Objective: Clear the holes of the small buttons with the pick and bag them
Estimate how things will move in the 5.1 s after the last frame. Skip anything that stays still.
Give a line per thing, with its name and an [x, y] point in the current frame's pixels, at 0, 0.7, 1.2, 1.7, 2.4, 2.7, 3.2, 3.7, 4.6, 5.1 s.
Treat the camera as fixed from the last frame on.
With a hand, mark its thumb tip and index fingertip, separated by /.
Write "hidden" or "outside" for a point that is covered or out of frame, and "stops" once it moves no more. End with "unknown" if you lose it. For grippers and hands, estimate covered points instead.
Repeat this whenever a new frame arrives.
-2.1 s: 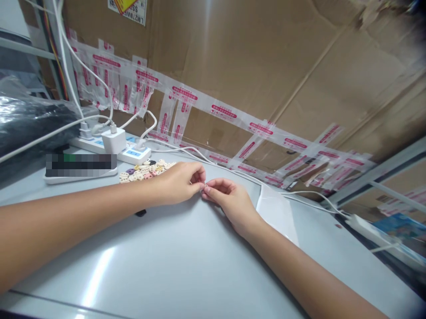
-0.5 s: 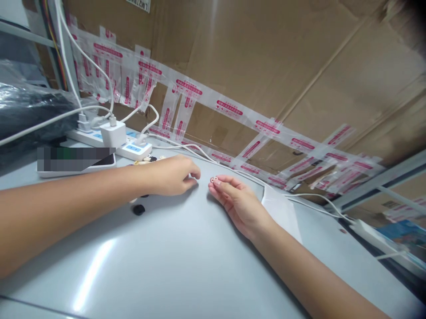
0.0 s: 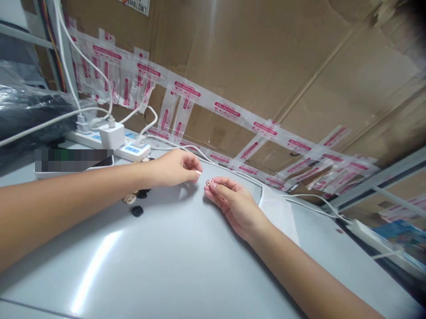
clear plastic bag: [280, 213] [280, 213] [280, 213] [280, 213] [280, 213] [280, 213] [280, 213] [280, 213] [272, 220] [276, 218]
small white button: [199, 173] [208, 178] [210, 179] [210, 181] [213, 178] [214, 177] [211, 180] [211, 181] hidden hidden
left hand: [202, 178]/[201, 175] [211, 180]/[210, 177] [208, 182]/[212, 181] [210, 184]/[214, 184] [214, 180]/[214, 178] [214, 178]/[218, 178] [209, 183]/[218, 183] [208, 183]/[215, 187] [195, 188]/[204, 188] [194, 187]/[201, 189]
right hand: [210, 183]/[214, 182] [209, 183]/[211, 185] [208, 181]/[209, 186] [209, 184]/[210, 182] [211, 182]/[213, 184] [213, 179]/[213, 179] [215, 177]/[213, 180] [213, 179]/[214, 183] [274, 248]/[267, 250] [283, 252]/[274, 226]

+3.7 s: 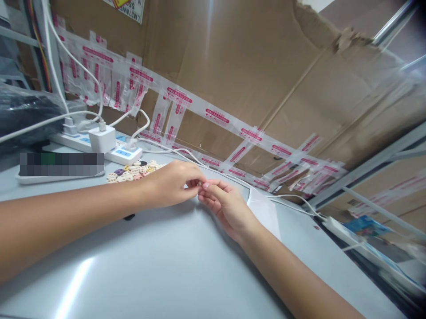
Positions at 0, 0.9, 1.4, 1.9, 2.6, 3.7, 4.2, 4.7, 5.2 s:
small pick with blue and red handle: hidden [223, 212] [223, 212] [223, 212] [212, 190] [210, 187] [207, 187] [207, 188] [226, 189]
clear plastic bag: [264, 212] [257, 221] [260, 219] [257, 219] [278, 216] stops
small pink button: hidden hidden hidden hidden hidden [199, 175] [199, 181] [198, 177] [193, 191]
left hand: [199, 186]/[206, 190] [187, 191]/[196, 192] [186, 191]/[193, 192] [166, 161]/[168, 165] [169, 180]/[168, 183] [205, 178]/[200, 174] [203, 183]/[199, 182] [202, 180]/[197, 179] [190, 185]/[191, 191]
right hand: [204, 183]/[205, 186] [259, 246]/[253, 248] [267, 250]/[260, 225] [256, 250]/[249, 238] [215, 192]/[216, 200] [210, 189]/[205, 199] [209, 195]/[207, 206] [211, 196]/[209, 208] [225, 195]/[225, 205]

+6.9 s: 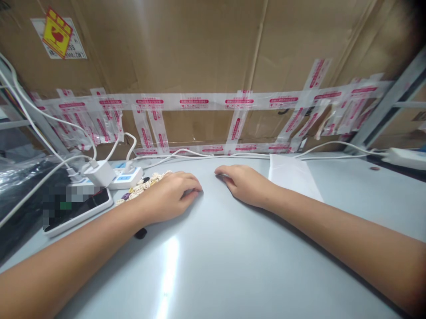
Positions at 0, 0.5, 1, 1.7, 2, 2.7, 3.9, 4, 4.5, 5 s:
small pink button: hidden hidden hidden hidden hidden hidden [203, 198] [204, 196] [203, 186] [204, 187]
left hand: [197, 192]/[204, 194] [197, 192]/[204, 195] [190, 190]/[201, 195] [188, 190]/[195, 197] [188, 189]/[198, 196] [198, 194]/[203, 181] [204, 197]/[207, 188] [203, 195]/[206, 185] [202, 186]/[199, 177] [181, 184]/[188, 186]
right hand: [225, 178]/[215, 177] [228, 175]/[218, 174] [224, 182]/[224, 191] [235, 192]/[239, 199] [232, 190]/[235, 193] [214, 193]/[206, 196] [211, 199]/[207, 203] [211, 198]/[206, 201] [203, 190]/[208, 189] [205, 189]/[209, 189]

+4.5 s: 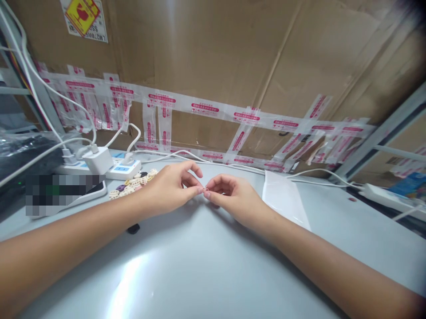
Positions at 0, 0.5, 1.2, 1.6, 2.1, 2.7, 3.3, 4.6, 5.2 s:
clear plastic bag: [285, 199] [285, 199] [285, 199] [285, 199] [285, 199] [285, 199] [285, 199] [275, 205] [273, 205]
small pale pink button: hidden hidden [198, 180] [201, 186] [203, 190] [204, 193] [203, 182] hidden hidden
left hand: [203, 190]/[201, 180] [181, 184]/[186, 187] [203, 184]/[200, 179] [206, 187]/[203, 183] [207, 190]/[206, 188] [207, 193]/[207, 194] [200, 185]/[214, 184] [206, 219]/[194, 229] [207, 228]/[199, 235]
right hand: [203, 194]/[208, 193] [206, 192]/[209, 193] [203, 193]/[206, 193] [201, 194]/[205, 195] [201, 195]/[204, 196] [198, 196]/[206, 194] [207, 184]/[211, 185] [273, 237]/[276, 249] [271, 242]/[268, 244]

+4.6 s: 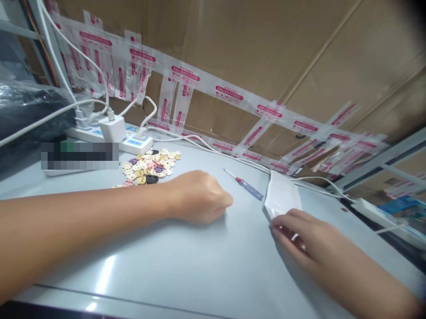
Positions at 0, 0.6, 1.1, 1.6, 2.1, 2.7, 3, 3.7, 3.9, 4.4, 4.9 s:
small pick with blue and red handle: [246, 186] [246, 186] [246, 186] [246, 186] [246, 186] [231, 175] [224, 169] [217, 166] stops
small yellow button: hidden hidden hidden hidden hidden hidden hidden [195, 159] [199, 160] [204, 159] [206, 158]
left hand: [218, 203]/[206, 210] [216, 211]/[208, 216] [214, 210]/[205, 215] [214, 211]/[204, 215] [191, 166]/[195, 166] [176, 157]/[178, 158] [178, 159]/[182, 156] [196, 165]/[198, 160] [200, 167]/[201, 163] [206, 163]/[208, 157] [210, 165]/[208, 156]
right hand: [277, 228]/[276, 239] [274, 232]/[269, 233] [278, 223]/[271, 220] [286, 221]/[274, 208] [280, 226]/[267, 215] [238, 176]/[239, 177] [228, 174]/[228, 178] [219, 171]/[221, 179] [217, 172]/[221, 184] [215, 173]/[214, 184] [216, 173]/[216, 186]

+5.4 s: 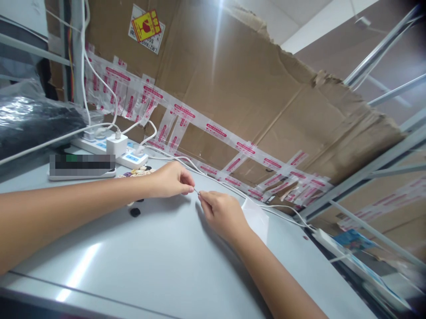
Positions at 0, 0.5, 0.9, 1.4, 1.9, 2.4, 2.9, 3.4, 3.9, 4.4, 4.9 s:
small pick with blue and red handle: [198, 193] [201, 190] [201, 188] [199, 191] [200, 192] [215, 192] [213, 194] [216, 192] [213, 195] [210, 195] [214, 191]
small yellow button: [194, 189] [193, 183] [195, 180] [195, 185] [196, 187] [200, 190] [199, 191] [198, 183] [199, 193] [198, 195] [203, 188]
left hand: [192, 191]/[192, 191] [191, 186]/[194, 184] [195, 186]/[197, 181] [194, 188]/[197, 184] [194, 188]/[197, 189] [200, 194]/[203, 193] [200, 195]/[200, 193] [198, 188]/[199, 186] [198, 195]/[197, 199] [196, 196]/[194, 199] [204, 188]/[200, 191]
right hand: [204, 200]/[202, 208] [205, 197]/[206, 207] [204, 193]/[202, 207] [202, 196]/[204, 209] [204, 199]/[206, 208] [201, 190]/[202, 197] [199, 193]/[201, 199] [201, 192]/[204, 198] [198, 195]/[199, 201] [198, 197]/[198, 201] [203, 188]/[204, 194]

